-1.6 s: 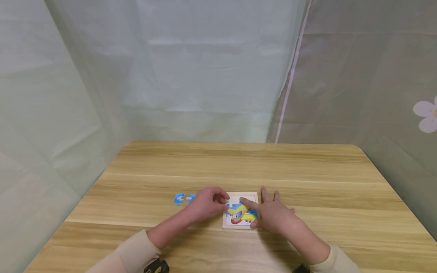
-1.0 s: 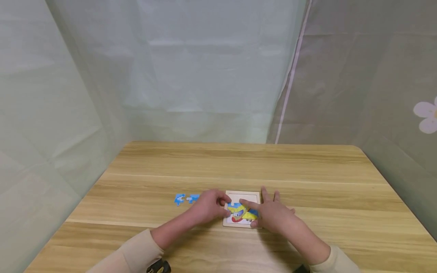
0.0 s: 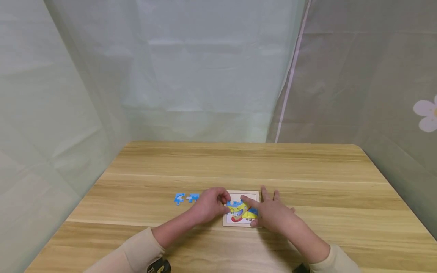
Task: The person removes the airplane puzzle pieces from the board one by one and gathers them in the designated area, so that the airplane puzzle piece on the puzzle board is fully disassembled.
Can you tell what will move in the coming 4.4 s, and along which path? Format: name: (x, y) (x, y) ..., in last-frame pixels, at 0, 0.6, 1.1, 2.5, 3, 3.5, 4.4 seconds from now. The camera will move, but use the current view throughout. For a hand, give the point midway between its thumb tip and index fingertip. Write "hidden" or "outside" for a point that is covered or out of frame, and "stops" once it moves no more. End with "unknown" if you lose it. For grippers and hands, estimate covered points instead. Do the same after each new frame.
blue and yellow edge puzzle piece: (233, 206) (231, 206) (228, 204) (192, 208) (181, 210) (177, 212) hidden
left hand: (222, 208) (220, 204) (216, 202) (180, 205) (169, 208) (166, 209) (186, 201)

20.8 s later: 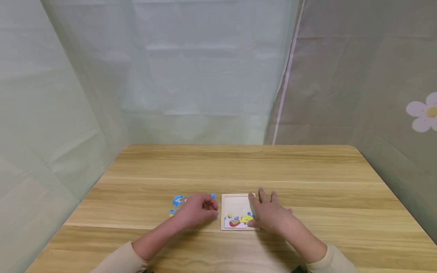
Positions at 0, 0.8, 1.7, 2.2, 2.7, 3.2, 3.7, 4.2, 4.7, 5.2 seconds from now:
white corner puzzle piece with red nose: (229, 221) (231, 221) (230, 221) (230, 221) (227, 219) (210, 218) (192, 224) (179, 226) (172, 229) (170, 231)
left hand: (209, 214) (225, 223) (224, 223) (224, 222) (219, 215) (203, 213) (186, 219) (173, 222) (166, 225) (166, 227)

